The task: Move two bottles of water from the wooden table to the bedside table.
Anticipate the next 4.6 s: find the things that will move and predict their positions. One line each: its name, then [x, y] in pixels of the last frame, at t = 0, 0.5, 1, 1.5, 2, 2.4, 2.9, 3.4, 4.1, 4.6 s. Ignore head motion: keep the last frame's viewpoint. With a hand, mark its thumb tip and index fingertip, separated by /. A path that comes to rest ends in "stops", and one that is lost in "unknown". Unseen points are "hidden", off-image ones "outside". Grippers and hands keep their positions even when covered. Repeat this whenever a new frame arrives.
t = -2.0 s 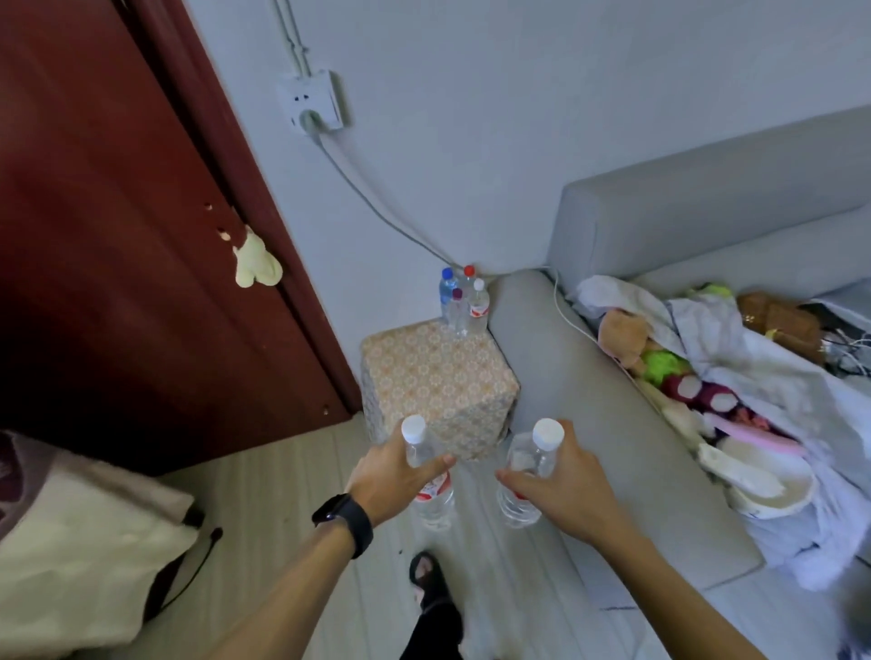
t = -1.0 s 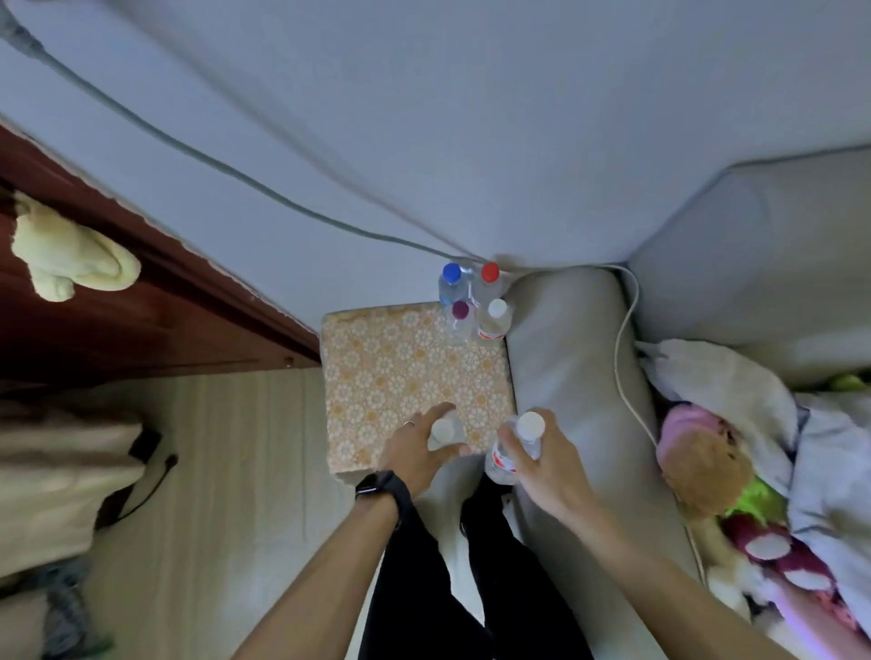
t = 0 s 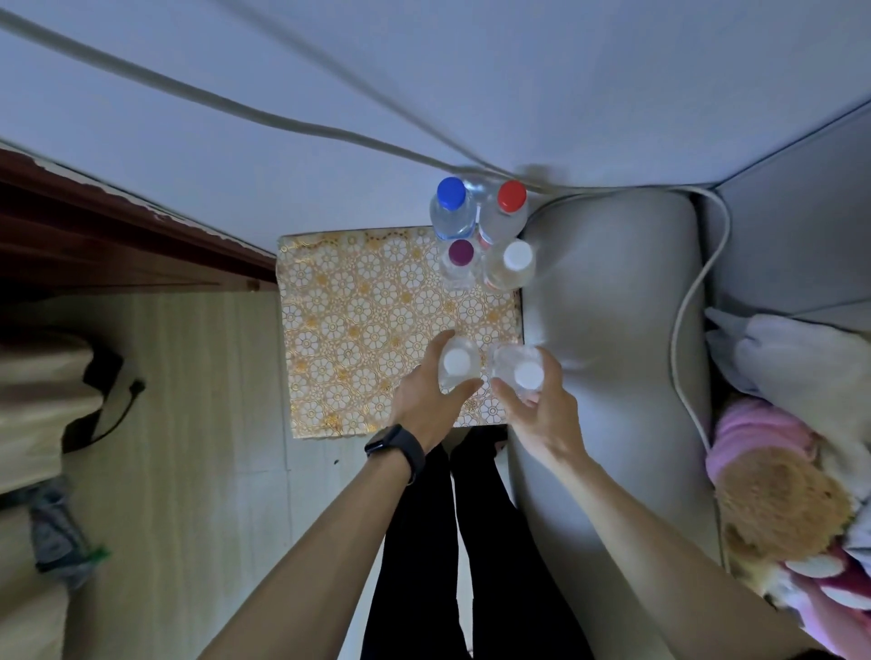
small white-capped water bottle with red label: [459, 363] [463, 311] [465, 304] [469, 315] [469, 315] [469, 315] hidden hidden hidden hidden
small white-capped water bottle with red label: [520, 370] [513, 312] [516, 306] [522, 323] [522, 323] [522, 323] hidden hidden hidden hidden
left hand: [478, 377]/[450, 329] [483, 325]/[449, 279] [480, 320]/[442, 277] [464, 342]/[422, 278] [323, 402]/[292, 322] outside outside unknown
right hand: [489, 382]/[525, 351] [490, 323]/[523, 284] [489, 319]/[520, 282] [499, 350]/[538, 289] [429, 430]/[422, 386] outside outside unknown

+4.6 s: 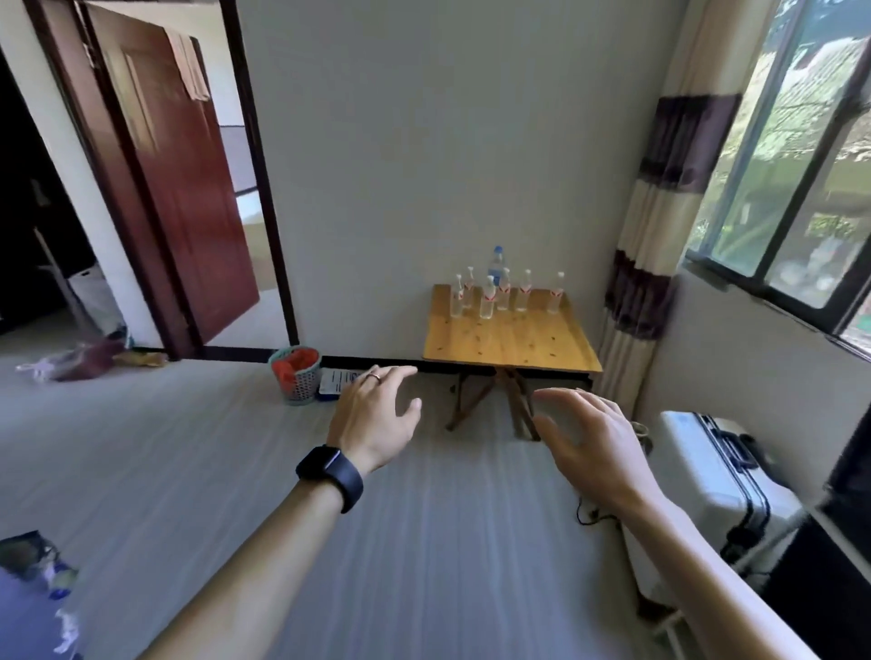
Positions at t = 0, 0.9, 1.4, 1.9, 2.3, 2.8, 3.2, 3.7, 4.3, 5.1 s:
small white-capped water bottle with red label: [456, 297] [456, 297] [456, 297] [456, 297] [456, 296] [450, 307] [448, 310] [453, 310] [516, 337] [605, 522]
small white-capped water bottle with red label: [487, 298] [487, 298] [487, 298] [487, 298] [487, 301] [478, 310] [472, 314] [476, 316] [526, 346] [512, 540]
left hand: [416, 401]/[413, 372] [428, 272]/[425, 264] [445, 266]/[443, 261] [464, 275]/[448, 272] [466, 284]/[456, 281] [451, 296]/[457, 291] [458, 299]/[451, 290] [461, 298]/[457, 293] [513, 323]/[520, 319] [575, 481]/[604, 490]
right hand: [538, 422]/[535, 396] [474, 275]/[477, 268] [477, 274]/[486, 269] [481, 282]/[496, 276] [477, 289]/[486, 285] [469, 297]/[480, 293] [462, 300]/[476, 295] [467, 301]/[478, 299] [515, 322]/[530, 327] [532, 490]/[522, 522]

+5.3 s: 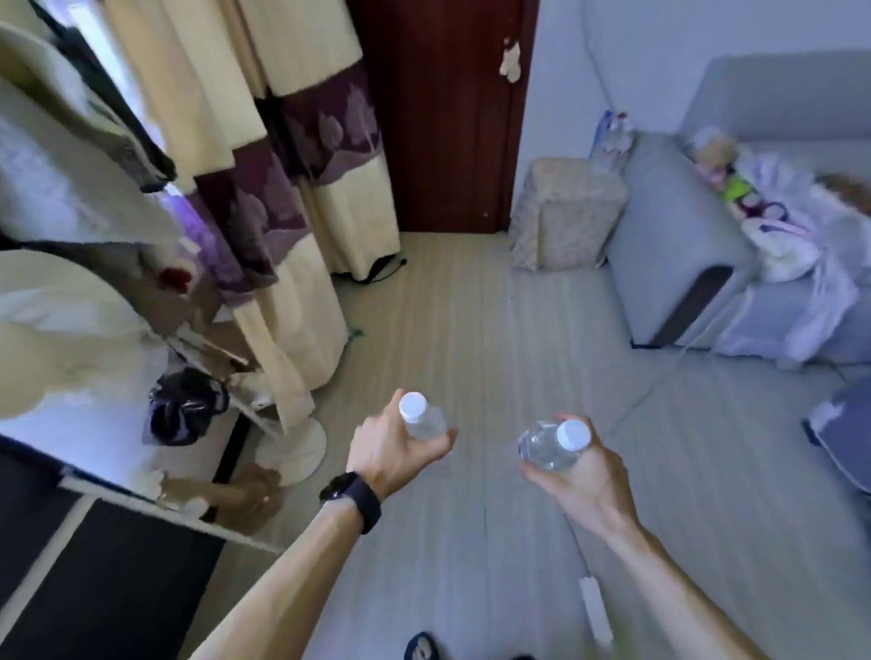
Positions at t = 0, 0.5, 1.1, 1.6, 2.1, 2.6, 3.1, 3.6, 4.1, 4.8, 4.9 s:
small white-capped water bottle with red label: [422, 418] [555, 255] [594, 150] [616, 113] [606, 113] [590, 138] [588, 138] [592, 127] [593, 119] stops
small white-capped water bottle with red label: [553, 444] [636, 277] [656, 156] [664, 115] [639, 103] [610, 138] [606, 143] [604, 128] [602, 121] stops
left hand: [458, 433]/[418, 417] [580, 250]/[554, 247] [612, 141]/[594, 143] [632, 105]/[615, 112] [616, 108]/[604, 115] [599, 138]/[588, 141] [593, 143]/[587, 142] [596, 134]/[592, 131] [596, 126]/[590, 123] stops
right hand: [519, 469]/[550, 429] [610, 280]/[639, 265] [640, 149]/[659, 154] [652, 108]/[669, 111] [632, 98]/[641, 98] [603, 135]/[607, 139] [604, 143]/[607, 142] [602, 129]/[604, 128] [603, 121]/[606, 119] [606, 122]/[610, 112] [608, 118]/[612, 109]

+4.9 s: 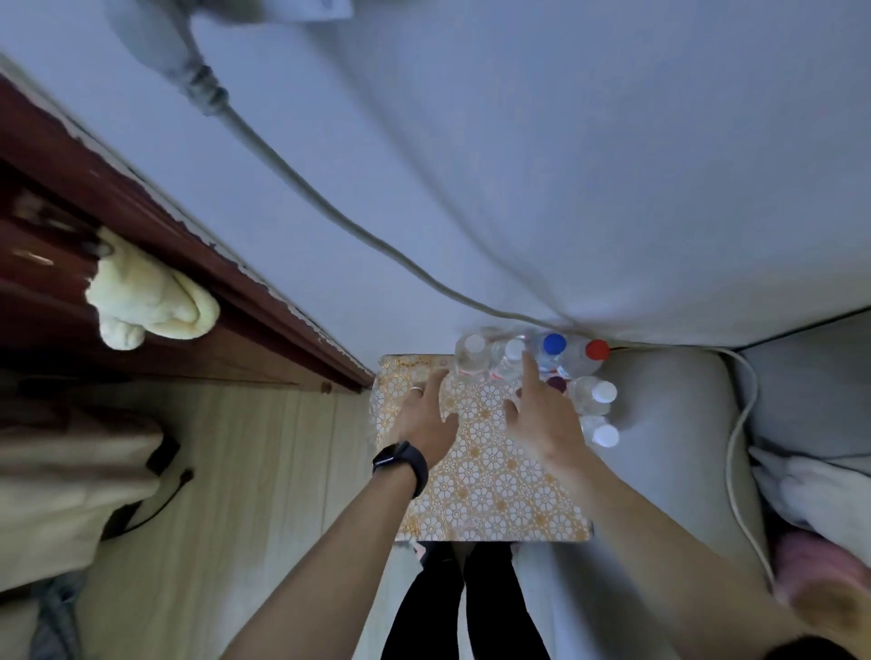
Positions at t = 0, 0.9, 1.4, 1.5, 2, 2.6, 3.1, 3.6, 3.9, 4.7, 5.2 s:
left hand: [455, 413]/[448, 369] outside unknown
right hand: [509, 397]/[528, 345] outside unknown

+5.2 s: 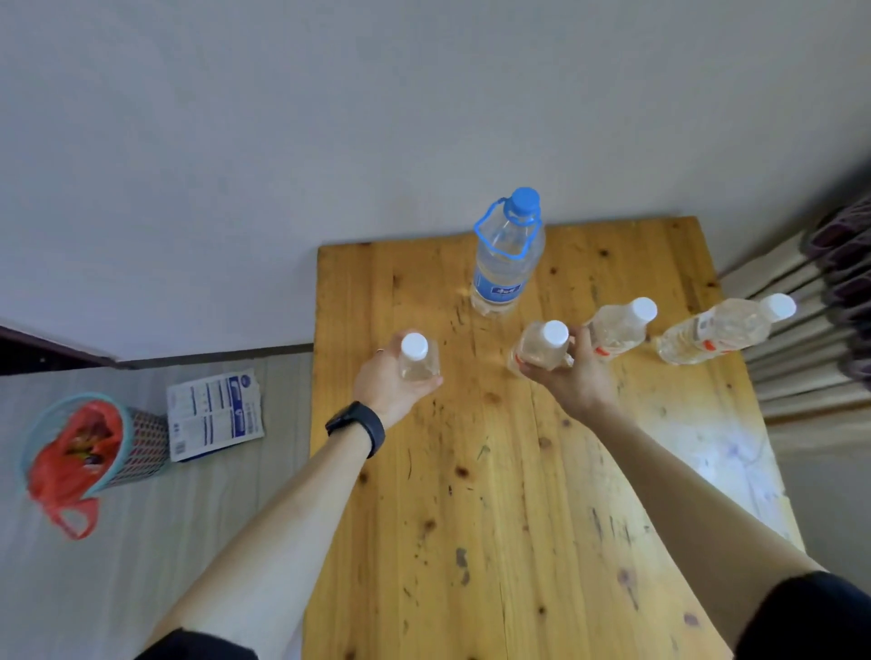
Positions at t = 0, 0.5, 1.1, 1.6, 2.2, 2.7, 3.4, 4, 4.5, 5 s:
small white-capped water bottle with red label: [416, 357] [433, 543] [440, 556] outside hidden hidden hidden hidden hidden hidden
small white-capped water bottle with red label: [540, 348] [499, 536] [493, 566] outside hidden hidden hidden hidden hidden hidden
left hand: [444, 375]/[420, 337] [460, 566]/[440, 507] [466, 603]/[451, 541] outside unknown
right hand: [520, 364]/[558, 333] [485, 575]/[513, 514] [472, 609]/[493, 548] outside unknown

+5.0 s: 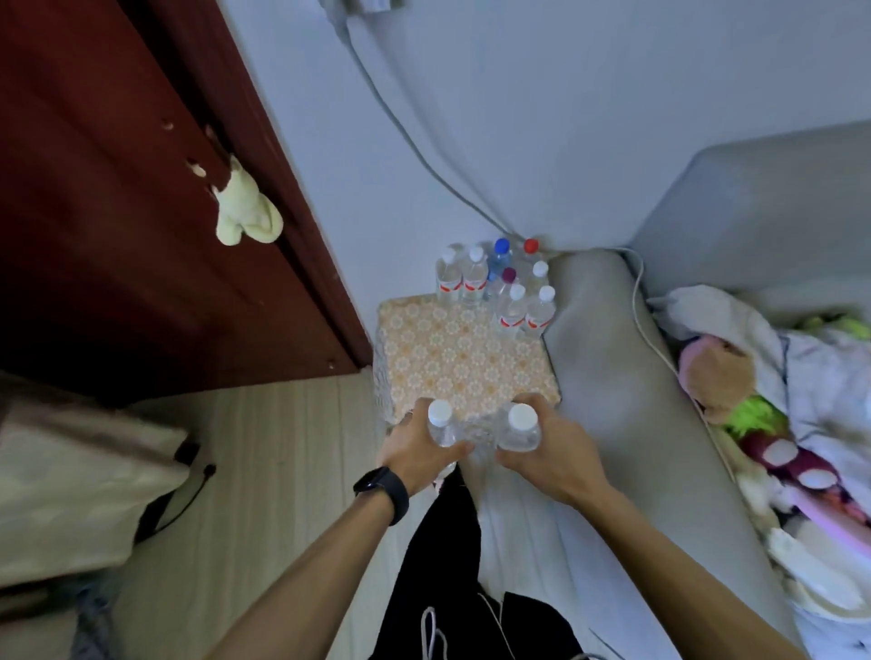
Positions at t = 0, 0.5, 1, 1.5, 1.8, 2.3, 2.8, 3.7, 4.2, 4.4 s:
small white-capped water bottle with red label: [442, 427] [451, 336] [453, 334] [454, 322] [455, 287] [455, 276] [456, 275] hidden hidden hidden
small white-capped water bottle with red label: [516, 427] [484, 330] [480, 329] [477, 318] [476, 285] [475, 274] [479, 267] hidden hidden hidden
left hand: [473, 441]/[442, 413] [467, 348]/[452, 324] [459, 345]/[450, 330] [460, 330]/[457, 319] [464, 294]/[457, 279] [463, 284]/[459, 269] [456, 298]/[450, 274] [314, 590]/[276, 594] unknown
right hand: [495, 449]/[513, 411] [471, 347]/[478, 324] [473, 347]/[475, 326] [472, 327]/[478, 318] [477, 290]/[479, 279] [477, 278]/[479, 266] [484, 287]/[485, 265] [334, 468]/[322, 472] outside unknown

